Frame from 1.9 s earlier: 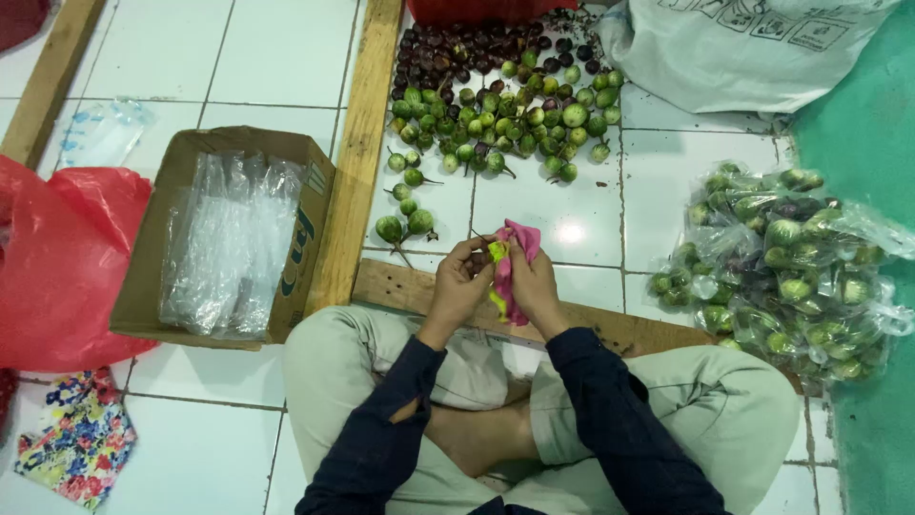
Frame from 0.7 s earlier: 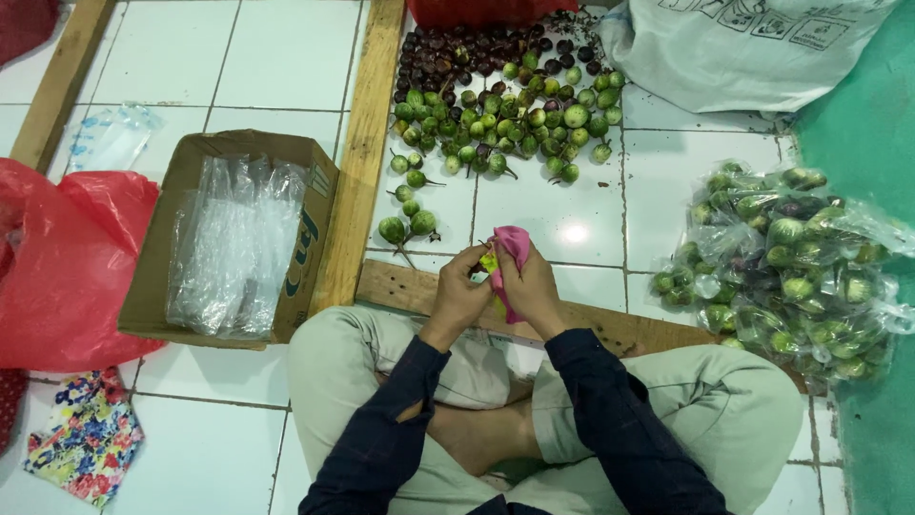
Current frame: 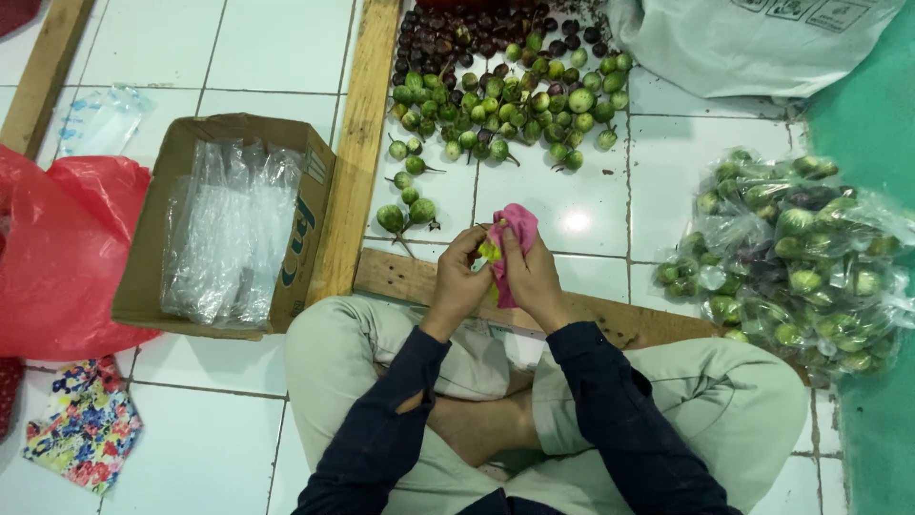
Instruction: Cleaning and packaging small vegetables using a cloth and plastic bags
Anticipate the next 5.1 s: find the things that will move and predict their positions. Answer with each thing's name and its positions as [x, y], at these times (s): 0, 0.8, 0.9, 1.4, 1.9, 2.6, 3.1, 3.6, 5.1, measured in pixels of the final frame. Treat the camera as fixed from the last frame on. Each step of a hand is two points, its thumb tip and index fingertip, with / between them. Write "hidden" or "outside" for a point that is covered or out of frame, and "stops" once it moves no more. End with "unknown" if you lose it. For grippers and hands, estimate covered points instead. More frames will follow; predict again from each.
pink and yellow cloth: [509, 243] [497, 241] [498, 242] [507, 245] [503, 235] [526, 232] [514, 233] [513, 237] [523, 230]
small round green eggplant: hidden hidden hidden hidden [479, 252] [475, 284] [493, 296] stops
small round green eggplant: [415, 166] [415, 166] [415, 166] [415, 166] [415, 166] [415, 166] [415, 166] [415, 166] [436, 164]
left hand: [503, 254]/[500, 230] [475, 238]/[485, 232] [477, 237]/[488, 228] [498, 270]/[492, 232] [481, 243]/[487, 235] [488, 295]/[480, 279] [516, 305]/[490, 291] [516, 300]/[490, 285] [439, 175]/[436, 144]
right hand: [504, 227]/[501, 226] [486, 235]/[489, 232] [490, 240]/[498, 233] [489, 239]/[513, 248] [485, 237]/[499, 233] [521, 231]/[520, 221] [511, 239]/[516, 229] [506, 241]/[515, 233] [533, 224]/[521, 228]

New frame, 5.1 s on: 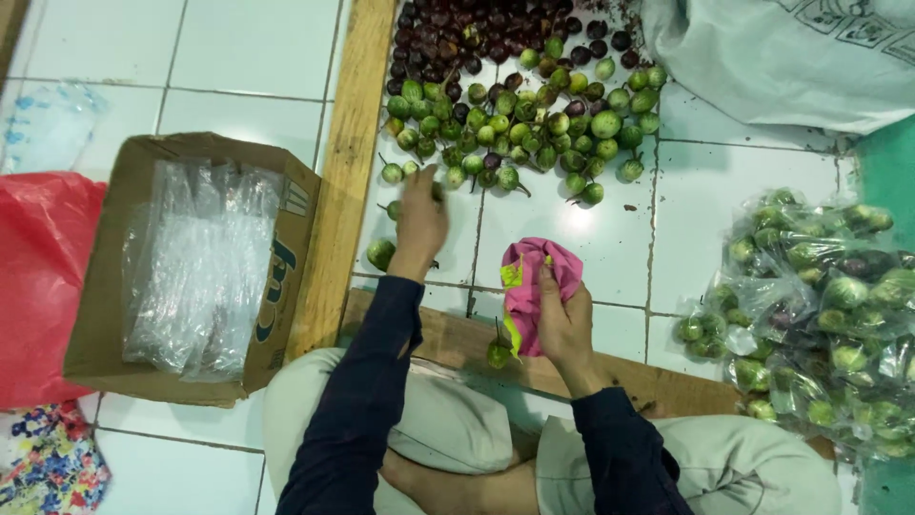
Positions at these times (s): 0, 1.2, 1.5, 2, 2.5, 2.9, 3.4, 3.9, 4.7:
pink and yellow cloth: [535, 283] [521, 356] [527, 343] [548, 316] [538, 300] [552, 288] [546, 297] [536, 290] [540, 292]
small round green eggplant: [436, 192] [487, 330] [500, 329] hidden hidden hidden hidden hidden [511, 286]
left hand: [439, 205]/[437, 169] [498, 344]/[497, 318] [493, 340]/[492, 332] [525, 320]/[526, 288] [530, 311]/[521, 289] [527, 308]/[531, 291] [524, 319]/[527, 272] [526, 316]/[528, 284] [508, 290]/[513, 268]
right hand: [546, 279]/[532, 281] [516, 343]/[504, 331] [526, 334]/[522, 314] [543, 314]/[543, 305] [527, 284]/[503, 284] [559, 278]/[544, 279] [533, 286]/[530, 302] [531, 283]/[523, 291] [526, 290]/[521, 294]

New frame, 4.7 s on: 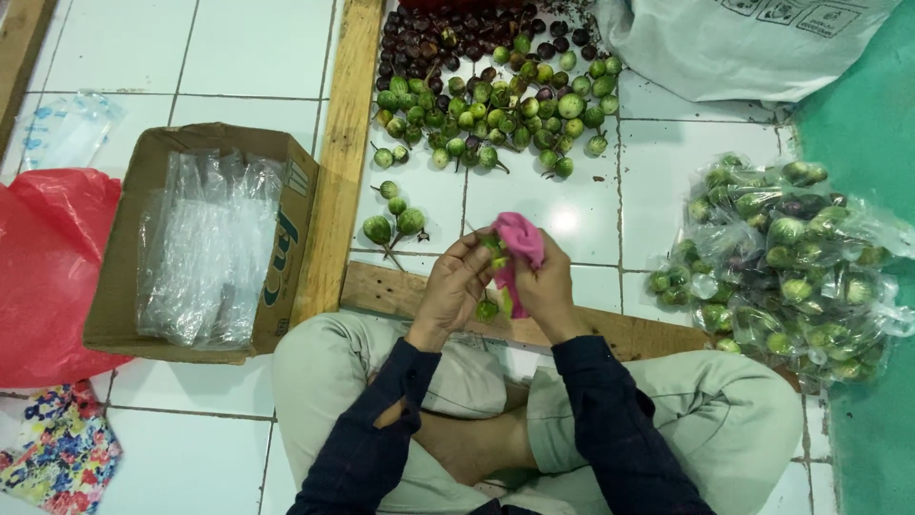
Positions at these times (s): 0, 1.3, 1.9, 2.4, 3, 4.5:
left hand: [488, 248]/[492, 230] [504, 263]/[501, 237] [488, 249]/[494, 234] [503, 276]/[504, 253] [480, 252]/[493, 247] [499, 262]/[496, 236]
right hand: [504, 245]/[499, 250] [524, 238]/[514, 253] [518, 231]/[507, 237] [499, 243]/[503, 244] [499, 245]/[490, 246] [495, 237]/[486, 242]

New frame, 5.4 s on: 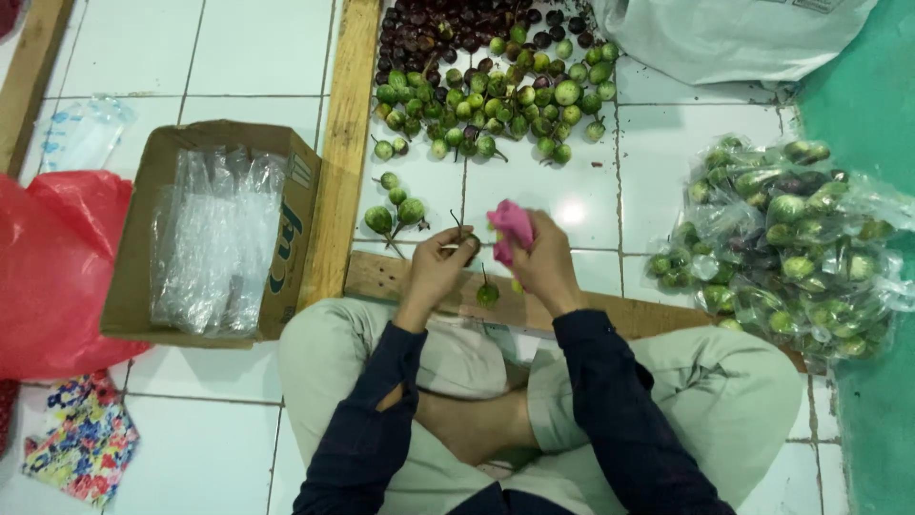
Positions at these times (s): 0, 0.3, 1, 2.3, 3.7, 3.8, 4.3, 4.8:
pink and yellow cloth: [509, 229] [527, 235] [541, 250] [502, 210] [517, 259] [511, 265] [522, 231] [498, 237]
small round green eggplant: [469, 243] [439, 272] [450, 285] [465, 287] [465, 287] hidden hidden hidden
small round green eggplant: [389, 180] [389, 180] [389, 180] [392, 180] [477, 234] [494, 237] [490, 220] hidden
left hand: [474, 244]/[470, 231] [454, 276]/[445, 270] [466, 287]/[455, 280] [393, 184]/[382, 182] [480, 251]/[468, 224] [500, 262]/[490, 234] [483, 226]/[485, 212] [485, 235]/[490, 231]
right hand: [504, 237]/[506, 226] [518, 235]/[522, 227] [534, 249]/[536, 241] [491, 203]/[495, 205] [509, 236]/[498, 243] [491, 257]/[490, 245] [523, 214]/[514, 198] [499, 236]/[489, 216]

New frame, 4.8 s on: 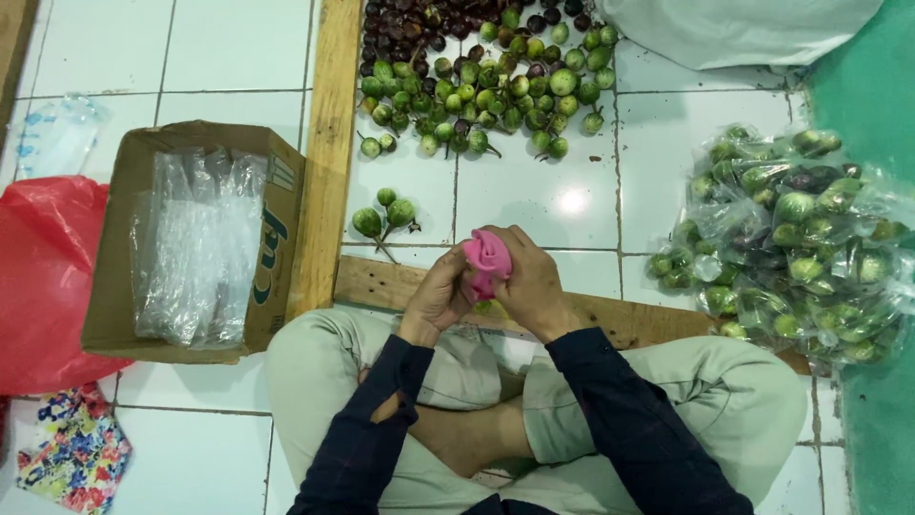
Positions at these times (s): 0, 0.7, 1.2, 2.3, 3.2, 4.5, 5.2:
pink and yellow cloth: [486, 257] [487, 259] [493, 255] [493, 256] [510, 250] [515, 251] [484, 253]
small round green eggplant: hidden hidden hidden hidden [474, 250] [495, 263] [474, 253]
left hand: [474, 251]/[478, 247] [473, 248]/[476, 248] [495, 273]/[487, 248] [492, 271]/[487, 245] [483, 257]/[475, 236] [503, 273]/[496, 249] [481, 257]/[483, 235]
right hand: [486, 256]/[476, 234] [487, 257]/[480, 242] [483, 252]/[483, 244] [478, 259]/[482, 234] [510, 230]/[502, 218] [493, 246]/[502, 227] [481, 244]/[479, 238]

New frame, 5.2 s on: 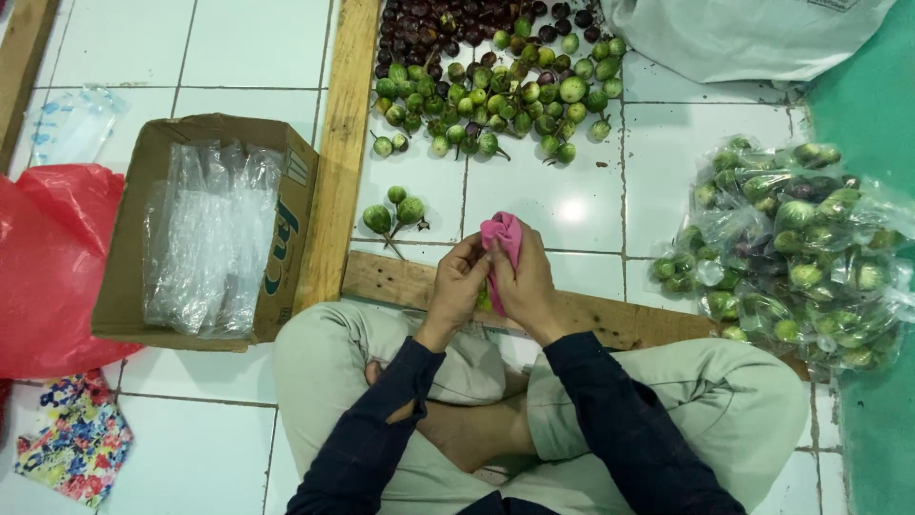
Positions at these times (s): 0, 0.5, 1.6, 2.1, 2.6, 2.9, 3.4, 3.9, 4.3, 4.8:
pink and yellow cloth: [502, 243] [523, 237] [528, 259] [535, 283] [531, 296] [529, 294] [517, 302] [549, 307] stops
small round green eggplant: [487, 247] [472, 240] [438, 287] [439, 285] [440, 290] [438, 286] [453, 305] hidden hidden hidden
left hand: [494, 251]/[496, 230] [473, 246]/[468, 226] [448, 294]/[440, 284] [451, 295]/[440, 287] [450, 299]/[439, 287] [448, 291]/[438, 282] [496, 307]/[444, 264] [458, 290]/[376, 240] [331, 277]/[249, 250] [261, 264]/[220, 235]
right hand: [498, 236]/[495, 231] [524, 222]/[523, 222] [521, 282]/[535, 265] [521, 313]/[551, 301] [510, 332]/[543, 314] [518, 322]/[551, 305] [504, 329]/[535, 286] [463, 319]/[476, 264] [360, 302]/[354, 235] [261, 261]/[246, 252]

